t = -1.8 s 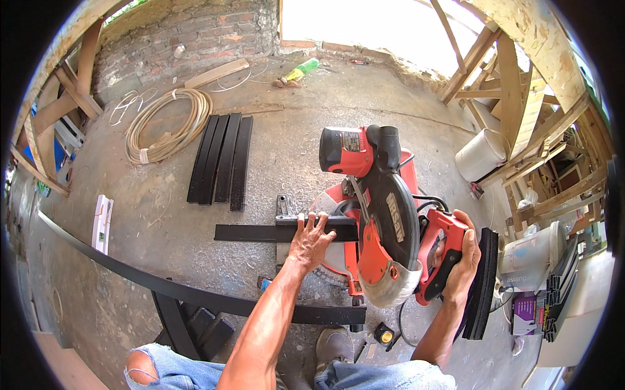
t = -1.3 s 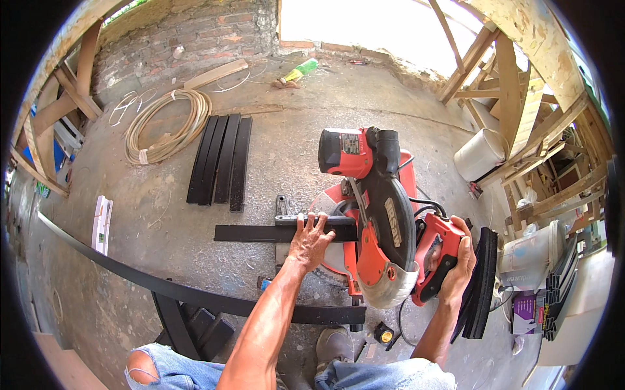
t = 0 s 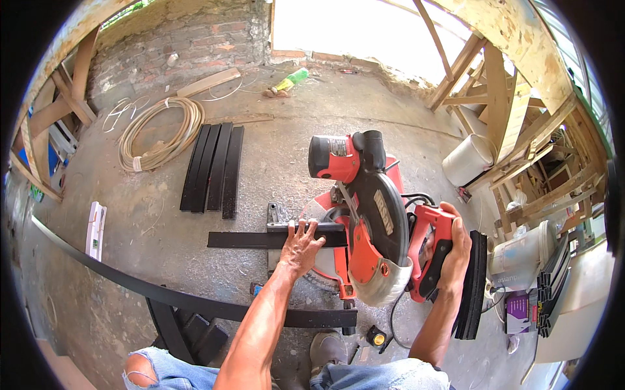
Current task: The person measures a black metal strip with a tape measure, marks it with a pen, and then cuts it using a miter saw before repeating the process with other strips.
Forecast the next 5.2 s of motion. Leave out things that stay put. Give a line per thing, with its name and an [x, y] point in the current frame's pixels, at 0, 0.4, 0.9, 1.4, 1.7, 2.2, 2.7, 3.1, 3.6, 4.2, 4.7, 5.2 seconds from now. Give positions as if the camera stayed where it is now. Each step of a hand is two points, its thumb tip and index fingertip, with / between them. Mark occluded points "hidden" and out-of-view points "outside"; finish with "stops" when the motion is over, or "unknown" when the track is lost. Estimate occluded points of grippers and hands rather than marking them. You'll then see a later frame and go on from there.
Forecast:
red and black miter saw: [371, 222] [371, 225] [366, 228] [371, 207] [367, 200] [365, 192] stops
short black metal strip: [275, 240] [276, 240] [276, 240] [273, 240] [272, 240] [280, 239] [262, 236] [178, 172] [144, 143] [241, 210] [136, 202] [175, 204]
black and yellow tape measure: [377, 337] [377, 337] [377, 337] [377, 337] [377, 337] [377, 337] [371, 337] [385, 331] [508, 276] [304, 236] [334, 227] [301, 239]
left hand: [312, 250]/[321, 239] [312, 250]/[322, 238] [312, 250]/[323, 239] [309, 253]/[320, 238] [307, 253]/[316, 238] [241, 232]/[218, 233] [222, 218]/[224, 222] [180, 154]/[172, 143] [159, 143]/[162, 124] [288, 229]/[274, 211] [116, 154]/[129, 160] [99, 166]/[165, 155]
right hand: [461, 217]/[443, 206] [459, 223]/[441, 211] [447, 261]/[432, 242] [457, 188]/[442, 171] [460, 152]/[435, 154] [455, 216]/[452, 204] [359, 344]/[373, 326] [374, 334]/[387, 324] [515, 277]/[499, 249] [269, 255]/[293, 186] [316, 234]/[318, 211] [284, 246]/[283, 222]

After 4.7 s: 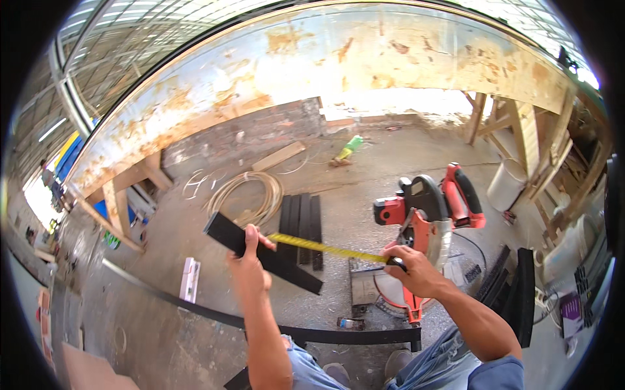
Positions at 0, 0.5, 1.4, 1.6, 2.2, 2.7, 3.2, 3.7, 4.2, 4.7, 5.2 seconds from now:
short black metal strip: [267, 258] [301, 258] [271, 263] [271, 265] [270, 266] [270, 265] [278, 268] [202, 320] [232, 388] [264, 382] [270, 381]
black and yellow tape measure: [395, 263] [376, 272] [395, 257] [396, 259] [396, 260] [394, 260] [400, 258] [430, 248] [465, 262] [467, 277] [508, 279]
left hand: [251, 229]/[258, 232] [246, 237]/[291, 231] [171, 254]/[200, 244] [170, 254]/[199, 245] [170, 254]/[198, 245] [171, 252]/[198, 245] [174, 256]/[205, 242] [131, 264]/[166, 265] [204, 351]/[213, 362] [214, 367]/[225, 369] [240, 364]/[225, 380]
right hand: [385, 270]/[385, 255] [366, 278]/[364, 264] [385, 265]/[382, 248] [385, 266]/[381, 249] [384, 267]/[382, 249] [382, 267]/[380, 248] [390, 264]/[388, 245] [435, 233]/[430, 217] [469, 252]/[462, 233] [469, 270]/[464, 252] [511, 268]/[510, 251]

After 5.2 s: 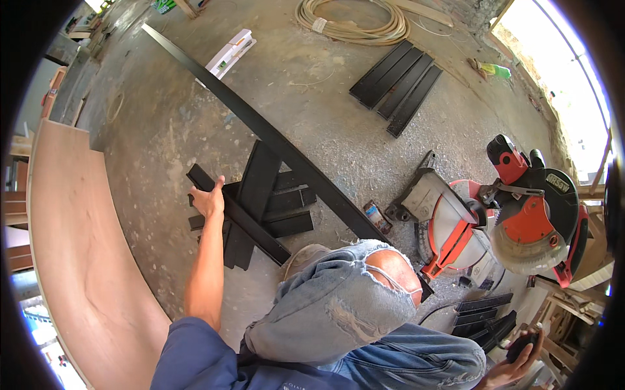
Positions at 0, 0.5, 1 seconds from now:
left hand: [219, 177]/[191, 189] [225, 188]/[194, 195] [218, 132]/[209, 132]
right hand: [532, 341]/[540, 326] [452, 341]/[465, 341] [428, 319]/[448, 314]

